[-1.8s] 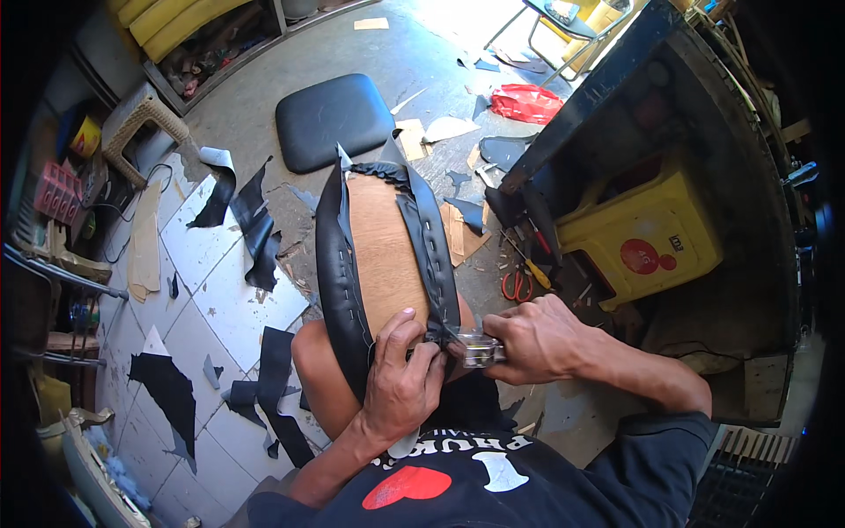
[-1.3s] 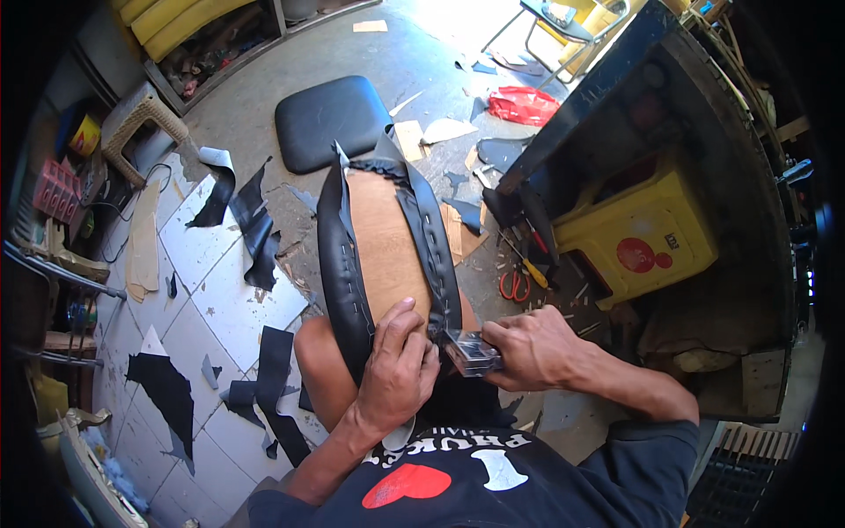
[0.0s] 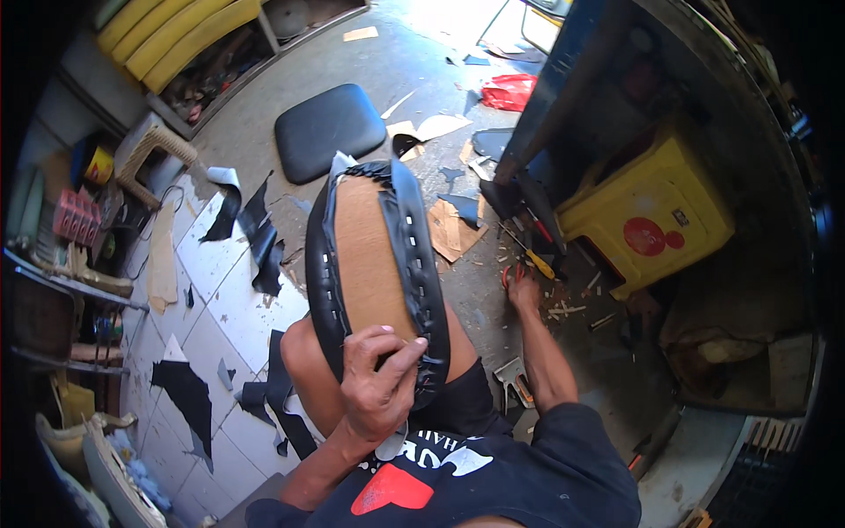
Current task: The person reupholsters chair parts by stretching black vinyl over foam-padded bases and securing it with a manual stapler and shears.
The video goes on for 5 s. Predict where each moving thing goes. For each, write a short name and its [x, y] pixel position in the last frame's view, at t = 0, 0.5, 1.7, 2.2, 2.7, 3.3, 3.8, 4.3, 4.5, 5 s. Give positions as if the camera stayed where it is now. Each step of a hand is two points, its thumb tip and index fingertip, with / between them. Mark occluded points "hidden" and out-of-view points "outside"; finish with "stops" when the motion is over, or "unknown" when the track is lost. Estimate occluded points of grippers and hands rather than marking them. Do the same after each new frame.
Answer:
wooden chair backrest with black vinyl cover: [374, 277] [375, 281] [388, 341] [379, 373] [247, 289] stops
metal staple gun with orange grip: [515, 383] [515, 383] [515, 383] [547, 329] [580, 258] [621, 222] [602, 228] [652, 241] [641, 222] [572, 468]
orange-handled shears: [514, 273] [499, 291] [546, 338] [552, 354] stops
left hand: [411, 358]/[422, 345] [405, 355]/[401, 344] [350, 462]/[371, 378] [472, 385]/[481, 363] [458, 351]/[468, 291] [512, 390]/[517, 347] [367, 314]/[362, 291] [174, 200]/[177, 198] [149, 211]/[153, 212] [170, 209]/[175, 206]
right hand: [510, 277]/[522, 278] [492, 302]/[513, 281] [541, 341]/[556, 331] [503, 385]/[513, 378] [604, 270]/[581, 257] [636, 227]/[625, 199] [635, 242]/[620, 212] [693, 255]/[674, 222] [686, 230]/[664, 186] [588, 396]/[596, 320]

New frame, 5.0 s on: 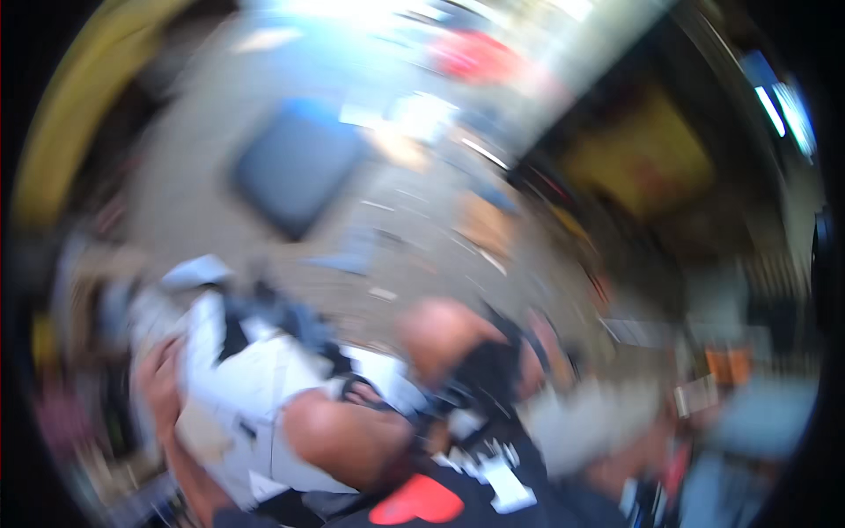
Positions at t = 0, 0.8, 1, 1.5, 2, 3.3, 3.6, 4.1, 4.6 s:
wooden chair backrest with black vinyl cover: [469, 396] [469, 396] [469, 396] [469, 396] [469, 396] [469, 396] [469, 396] [419, 374] [432, 372]
metal staple gun with orange grip: [713, 370] [636, 317] [592, 290] [448, 218] [531, 253] [653, 300] [620, 276] [497, 349] [481, 358]
left hand: [173, 341]/[174, 332] [86, 384]/[82, 384] [89, 404]/[81, 403] [88, 424]/[86, 425] [63, 335]/[60, 324] [765, 316]/[724, 258] [523, 281]/[512, 242] [450, 380]/[433, 333] [448, 386]/[429, 343]
right hand: [716, 339]/[703, 301] [418, 131]/[381, 124] [435, 129]/[400, 121] [605, 190]/[572, 162] [612, 223]/[587, 192] [652, 272]/[650, 248] [629, 294]/[595, 274] [503, 376]/[509, 365] [483, 379]/[480, 370]

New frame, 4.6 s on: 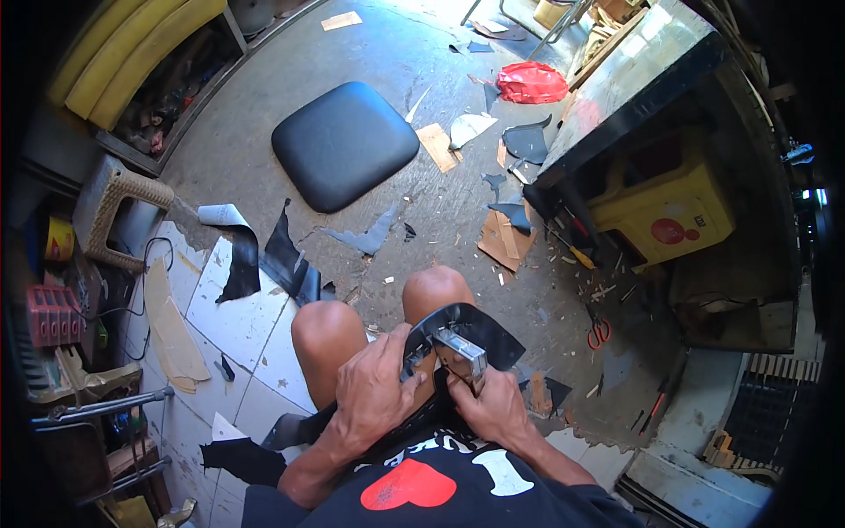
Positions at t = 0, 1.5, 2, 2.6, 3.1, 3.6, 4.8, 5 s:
wooden chair backrest with black vinyl cover: [420, 367] [411, 379] [402, 379] [397, 372] [431, 370] [408, 376] [387, 372] [386, 371]
metal staple gun with orange grip: [461, 356] [513, 369] [421, 398] [562, 353] [540, 357] [500, 378] [464, 395] [457, 389]
left hand: [419, 374]/[408, 326] [405, 384]/[386, 318] [388, 384]/[378, 361] [463, 425]/[506, 377] [461, 311]/[469, 309] [453, 356]/[460, 339] [441, 338]/[451, 323] [445, 335]/[454, 320]
right hand: [454, 376]/[456, 367] [511, 381]/[508, 382] [428, 417]/[447, 400] [553, 367]/[554, 366] [532, 369]/[534, 366] [500, 396]/[500, 369] [475, 418]/[482, 403] [463, 412]/[473, 397]

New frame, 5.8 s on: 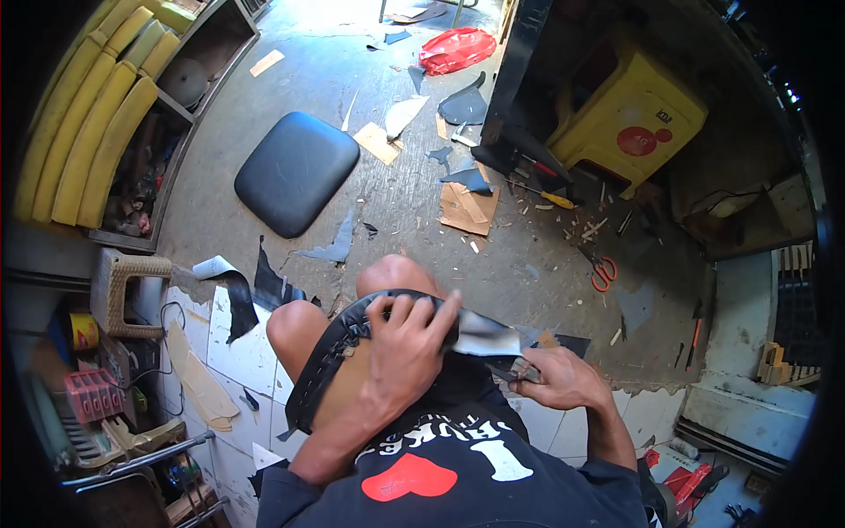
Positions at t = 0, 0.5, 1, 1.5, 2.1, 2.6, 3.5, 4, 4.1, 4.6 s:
metal staple gun with orange grip: [511, 367] [482, 335] [467, 335] [494, 309] [443, 329] [467, 289] [499, 311] [475, 328] [470, 331] [513, 299]
left hand: [432, 346]/[454, 300] [429, 383]/[415, 378] [438, 380]/[423, 382] [440, 370]/[440, 345] [440, 367]/[437, 355] [393, 343]/[387, 330] [438, 348]/[438, 327] [430, 341]/[433, 332] [427, 342]/[430, 334] [445, 380]/[474, 347]
right hand: [515, 388]/[522, 369] [512, 346]/[505, 321] [494, 321]/[487, 301] [525, 315]/[522, 292] [475, 313]/[468, 290] [498, 300]/[500, 277] [521, 324]/[523, 308] [504, 327]/[498, 303] [499, 333]/[493, 308] [528, 319]/[527, 306]

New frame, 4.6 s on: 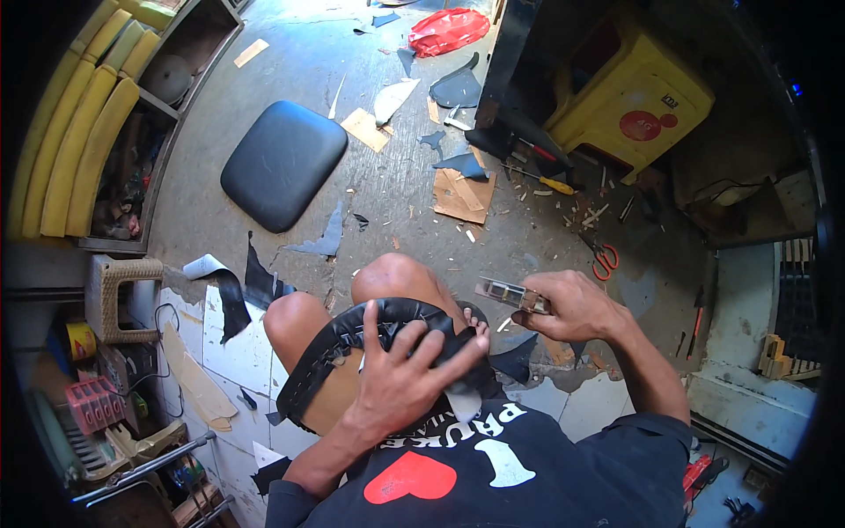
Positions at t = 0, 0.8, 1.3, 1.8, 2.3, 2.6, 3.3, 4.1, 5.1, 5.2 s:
wooden chair backrest with black vinyl cover: [370, 363] [363, 365] [361, 359] [362, 358] [350, 362] [352, 364] [354, 364] [386, 368] [390, 353] [380, 355]
metal staple gun with orange grip: [512, 296] [469, 326] [471, 318] [468, 335] [460, 329] [457, 349] [454, 360] [528, 321] hidden hidden
orange-handled shears: [602, 257] [602, 257] [602, 257] [602, 257] [602, 257] [602, 257] [602, 257] [602, 257] [475, 306] [465, 308]
left hand: [441, 382]/[470, 349] [390, 346]/[388, 349] [386, 340]/[383, 341] [383, 344]/[388, 342] [420, 339]/[418, 328] [414, 345]/[417, 336] [407, 348]/[414, 336] [388, 385]/[398, 335] [393, 331]/[414, 310] [401, 333]/[425, 317]
right hand: [528, 317]/[527, 303] [498, 337]/[500, 318] [492, 333]/[495, 319] [483, 350]/[494, 331] [472, 352]/[474, 336] [473, 369]/[479, 350] [465, 379]/[475, 362] [529, 310]/[535, 310] [462, 334]/[471, 287] [457, 318]/[465, 287]

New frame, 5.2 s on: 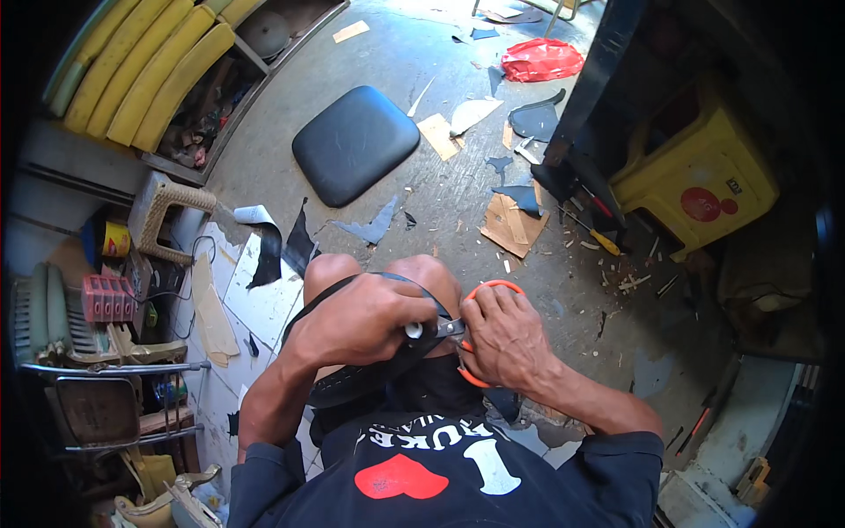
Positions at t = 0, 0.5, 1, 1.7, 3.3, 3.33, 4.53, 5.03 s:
wooden chair backrest with black vinyl cover: [372, 343] [345, 332] [334, 341] [328, 334] [322, 337] [319, 338] [312, 334] [305, 348]
orange-handled shears: [466, 329] [464, 329] [477, 316] [452, 346] [483, 262] [484, 265] [439, 284] [447, 302]
left hand: [399, 331]/[425, 324] [405, 318]/[434, 313] [391, 314]/[408, 302] [394, 300]/[408, 287] [447, 348]/[455, 327] [444, 346]/[451, 326] [431, 380]/[440, 372] [328, 303]/[321, 288]
right hand: [458, 336]/[476, 310] [468, 325]/[473, 312] [479, 321]/[477, 297] [436, 365]/[457, 320] [474, 289]/[477, 274] [478, 293]/[481, 276] [448, 275]/[452, 269] [444, 323]/[443, 290]

